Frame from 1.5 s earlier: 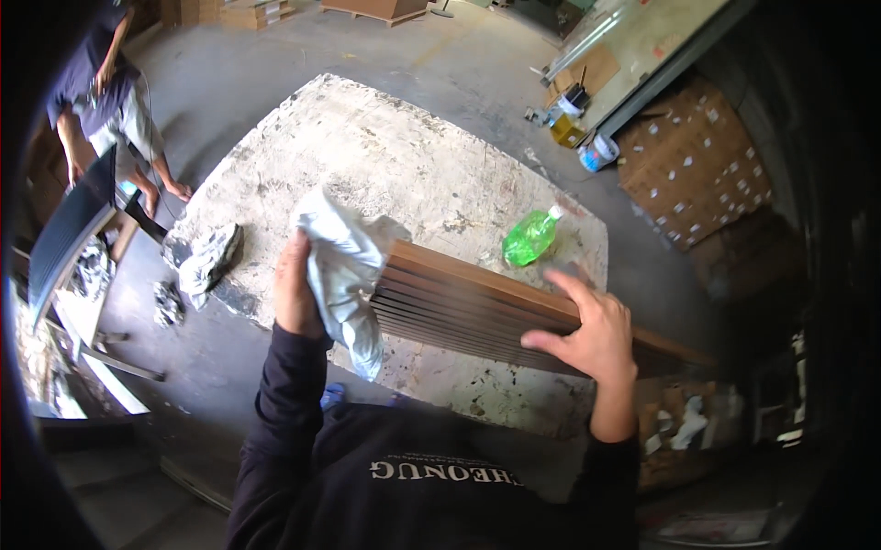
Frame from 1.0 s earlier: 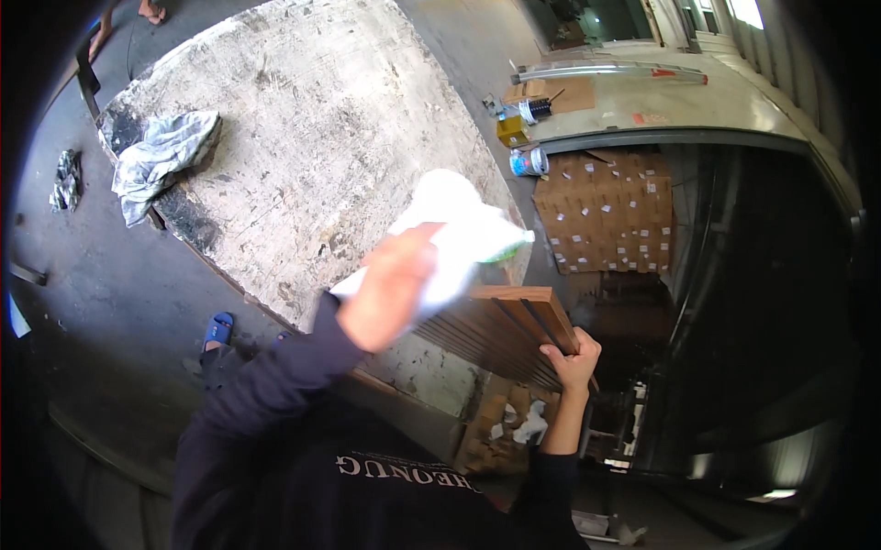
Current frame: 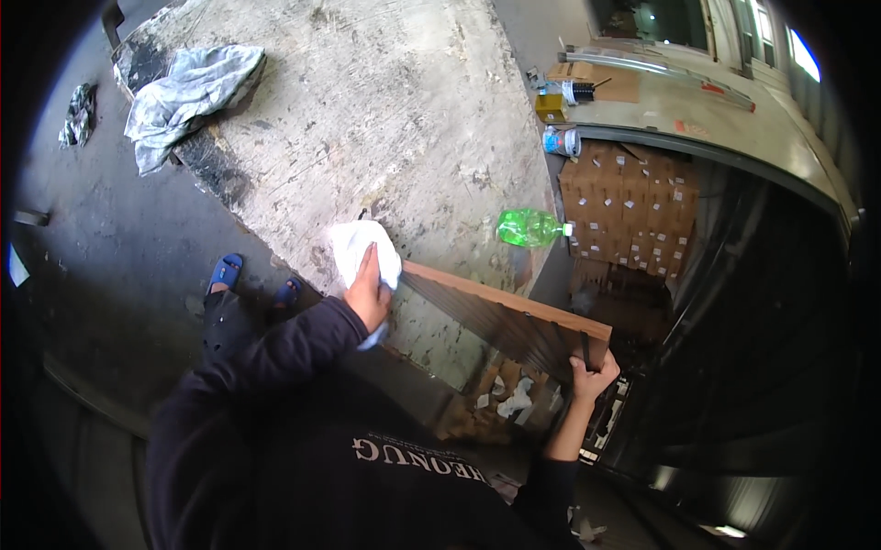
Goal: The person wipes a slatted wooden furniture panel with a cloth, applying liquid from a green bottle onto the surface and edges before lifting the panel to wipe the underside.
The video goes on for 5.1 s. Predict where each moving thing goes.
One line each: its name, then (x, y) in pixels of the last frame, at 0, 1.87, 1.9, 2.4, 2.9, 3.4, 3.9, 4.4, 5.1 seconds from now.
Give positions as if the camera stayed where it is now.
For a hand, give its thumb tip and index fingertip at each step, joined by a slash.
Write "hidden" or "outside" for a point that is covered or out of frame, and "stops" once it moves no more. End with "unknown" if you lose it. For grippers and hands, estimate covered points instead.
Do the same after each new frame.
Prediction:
slatted brown wooden panel: (498, 324) (442, 252) (443, 250) (481, 286) (472, 273) (430, 227) (429, 217) (446, 247) (421, 199)
white wiping cloth: (363, 256) (375, 266) (381, 266) (582, 314) (579, 250) (587, 371) (585, 379) (603, 322) (573, 369)
left hand: (380, 287)/(376, 243) (394, 223)/(404, 193) (404, 220)/(413, 186) (561, 325)/(581, 305) (577, 255)/(585, 241) (573, 389)/(587, 383) (571, 393)/(584, 388) (613, 325)/(595, 317) (578, 389)/(583, 384)
right hand: (567, 355)/(592, 349) (564, 352)/(580, 348) (566, 354)/(580, 352) (583, 371)/(597, 377) (570, 384)/(558, 368) (554, 372)/(559, 368) (547, 372)/(553, 369) (552, 378)/(557, 373) (544, 368)/(548, 366)

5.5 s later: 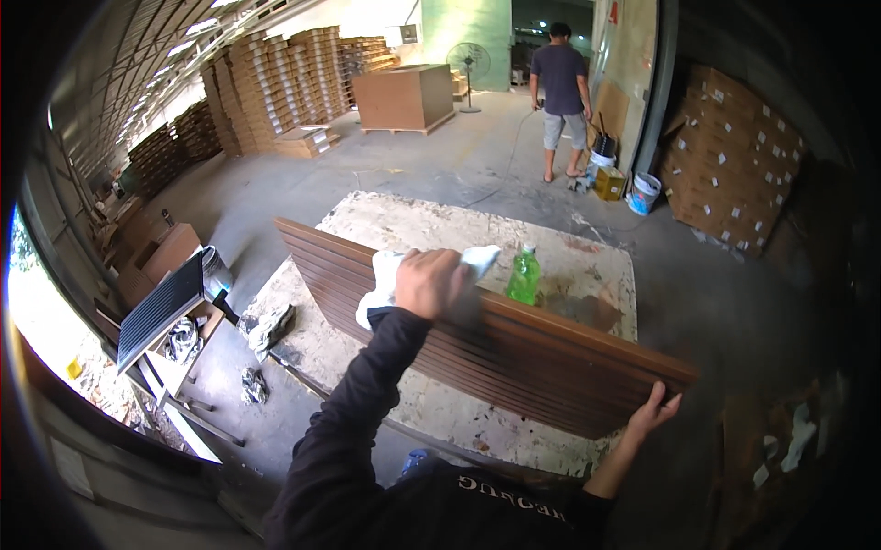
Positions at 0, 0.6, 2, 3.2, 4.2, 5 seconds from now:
slatted brown wooden panel: (468, 351) (462, 341) (448, 392) stops
white wiping cloth: (399, 275) (282, 206) (302, 296) (457, 370) (374, 319) (519, 375)
left hand: (464, 267)/(452, 268) (271, 210)/(279, 215) (307, 288)/(296, 283) (484, 385)/(492, 371) (402, 334)/(386, 314) (538, 402)/(537, 375)
right hand: (659, 382)/(677, 376) (679, 393)/(686, 396) (642, 427)/(658, 430) (548, 410)/(566, 398) (576, 452)/(608, 439) (592, 444)/(617, 427)

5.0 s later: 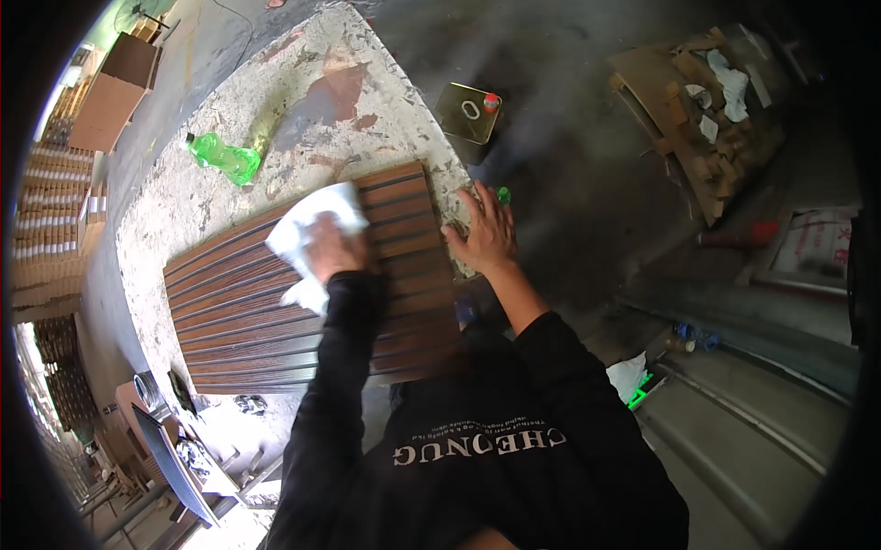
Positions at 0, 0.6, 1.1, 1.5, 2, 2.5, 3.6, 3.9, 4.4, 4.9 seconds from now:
slatted brown wooden panel: (310, 289) (310, 289) (310, 289) (310, 289) (310, 289) (310, 289) (310, 264) (318, 238) (338, 228) (313, 265)
white wiping cloth: (311, 234) (338, 221) (315, 227) (253, 229) (233, 340) (346, 327) (256, 348) (242, 342) (272, 392) (279, 402)
left hand: (356, 234)/(328, 214) (376, 223)/(361, 209) (349, 226)/(338, 213) (281, 214)/(260, 208) (262, 330)/(236, 326) (391, 332)/(355, 301) (274, 341)/(257, 332) (270, 349)/(247, 336) (246, 383)/(257, 382) (264, 388)/(277, 383)
right hand: (448, 230)/(462, 191) (453, 228)/(462, 191) (457, 226)/(467, 190) (456, 229)/(465, 194) (452, 225)/(458, 191) (476, 214)/(480, 184) (488, 299)/(515, 273) (508, 287)/(540, 267) (507, 279)/(536, 260) (483, 320)/(509, 309)

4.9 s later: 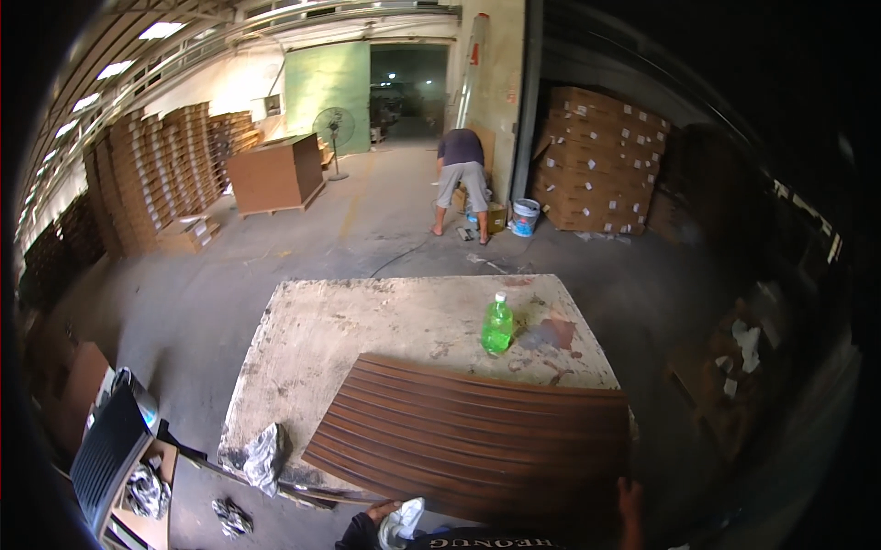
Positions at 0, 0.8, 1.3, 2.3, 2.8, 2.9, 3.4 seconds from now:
slatted brown wooden panel: (468, 440) (545, 403) (630, 464) (670, 376) (665, 348) (660, 339) (635, 315)
white wiping cloth: (401, 524) (444, 457) (584, 464) (660, 385) (663, 357) (658, 349) (630, 344)
left hand: (398, 504)/(408, 508) (439, 419)/(451, 422) (598, 421)/(601, 428) (656, 361)/(657, 368) (653, 337)/(653, 342) (648, 330)/(647, 335) (620, 334)/(618, 337)
right hand: (618, 479)/(625, 483) (707, 507)/(708, 495) outside (775, 445)/(768, 448) (762, 379)/(760, 381) (746, 352)/(752, 353) (703, 279)/(698, 278)

